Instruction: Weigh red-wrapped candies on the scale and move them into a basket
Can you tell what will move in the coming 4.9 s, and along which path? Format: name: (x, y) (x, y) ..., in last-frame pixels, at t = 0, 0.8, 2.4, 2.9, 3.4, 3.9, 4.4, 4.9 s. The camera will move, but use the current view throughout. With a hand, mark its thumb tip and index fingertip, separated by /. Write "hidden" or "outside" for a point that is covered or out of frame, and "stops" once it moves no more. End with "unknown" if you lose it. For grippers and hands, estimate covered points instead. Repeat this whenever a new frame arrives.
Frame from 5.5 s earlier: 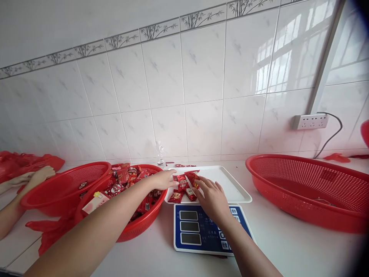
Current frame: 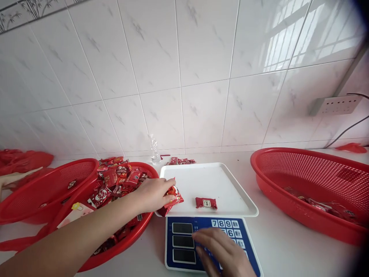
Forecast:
handful of red-wrapped candies: (171, 199) (178, 189) (140, 177) (101, 181) (69, 184) stops
left hand: (175, 195)/(174, 187) (175, 195)/(185, 179) (140, 175)/(140, 170) unknown
right hand: (200, 247)/(190, 238) (203, 198)/(200, 193) (189, 210)/(186, 196) (189, 215)/(186, 201) (188, 216)/(183, 204) (188, 219)/(182, 206) (188, 221)/(180, 209) (189, 220)/(182, 209)

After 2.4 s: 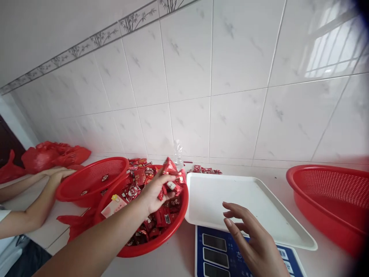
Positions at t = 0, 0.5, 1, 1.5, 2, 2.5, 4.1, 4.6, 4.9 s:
handful of red-wrapped candies: (172, 179) (135, 177) (108, 176) stops
handful of red-wrapped candies: hidden hidden hidden hidden hidden (160, 185) outside outside outside
right hand: (228, 221)/(223, 205) (226, 227)/(221, 211) (227, 228)/(220, 213) (228, 230)/(220, 215) (229, 232)/(219, 218) (230, 232)/(221, 219) outside unknown

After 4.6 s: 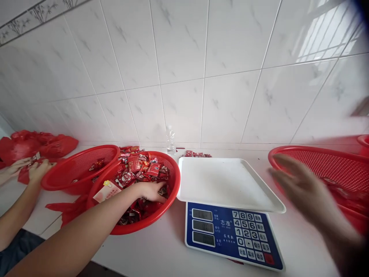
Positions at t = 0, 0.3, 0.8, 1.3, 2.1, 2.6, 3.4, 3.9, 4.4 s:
handful of red-wrapped candies: hidden hidden (156, 178) (162, 186) (153, 174) (197, 180) (233, 182) (282, 184) (332, 185)

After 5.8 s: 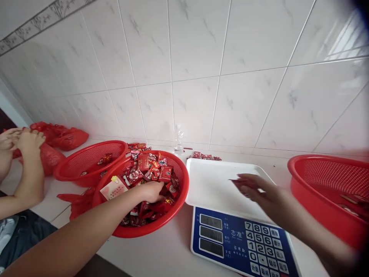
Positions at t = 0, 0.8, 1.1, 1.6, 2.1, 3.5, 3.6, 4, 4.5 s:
red candy packet with black lettering: (242, 184) (211, 177) (211, 177) (211, 177) (211, 177) (211, 177) (211, 177) (211, 177) hidden
dark red candy packet: hidden (171, 161) (215, 191) (216, 193) (218, 193) (233, 195) (233, 195) (233, 195) hidden
large dark red candy packet: hidden hidden hidden hidden (184, 163) (221, 196) stops
long red-wrapped candy: hidden hidden hidden hidden hidden hidden (174, 173) (202, 171) (220, 177)
left hand: (163, 198)/(163, 190) (177, 161)/(174, 161) (199, 170)/(199, 164) (168, 186)/(173, 180) (181, 172)/(174, 175) (166, 182)/(170, 184) (165, 174)/(168, 178) (193, 167)/(196, 159) (219, 187)/(216, 168)
right hand: (243, 186)/(238, 179) (230, 180)/(224, 167) (227, 186)/(218, 170) (220, 197)/(208, 183) (224, 194)/(211, 180) (234, 191)/(221, 175) (235, 189)/(223, 174) (236, 190)/(223, 174) (234, 195)/(220, 178)

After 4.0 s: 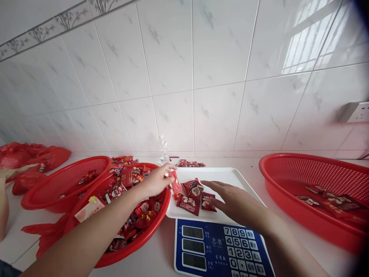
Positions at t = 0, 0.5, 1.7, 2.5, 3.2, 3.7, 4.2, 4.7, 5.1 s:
long red-wrapped candy: (174, 182) (190, 186) (192, 196) stops
left hand: (172, 178)/(176, 169) (196, 195)/(195, 176) (170, 186)/(174, 175) (157, 200)/(158, 195) unknown
right hand: (210, 197)/(200, 181) (210, 202)/(198, 186) (192, 186)/(189, 179) (196, 204)/(186, 188) (206, 197)/(198, 184) (209, 197)/(201, 187) (207, 199)/(197, 189) (203, 207)/(190, 200) (206, 200)/(198, 186)

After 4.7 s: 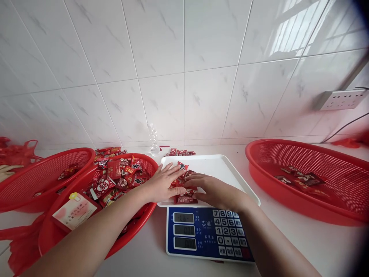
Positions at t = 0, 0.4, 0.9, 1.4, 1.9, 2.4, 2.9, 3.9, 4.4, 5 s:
left hand: (185, 188)/(187, 171) (185, 188)/(183, 170) (175, 176)/(183, 168) (170, 180)/(187, 172) (174, 192)/(183, 170) (179, 190)/(183, 167) (170, 177)/(181, 168) (176, 187)/(187, 170) (171, 176)/(180, 166) (161, 170)/(166, 160)
right hand: (194, 195)/(181, 189) (196, 188)/(188, 175) (189, 200)/(179, 189) (199, 183)/(190, 180) (197, 179)/(191, 171) (197, 185)/(189, 174) (197, 177)/(194, 183) (194, 196)/(182, 184) (179, 201)/(172, 176) (178, 179)/(176, 179)

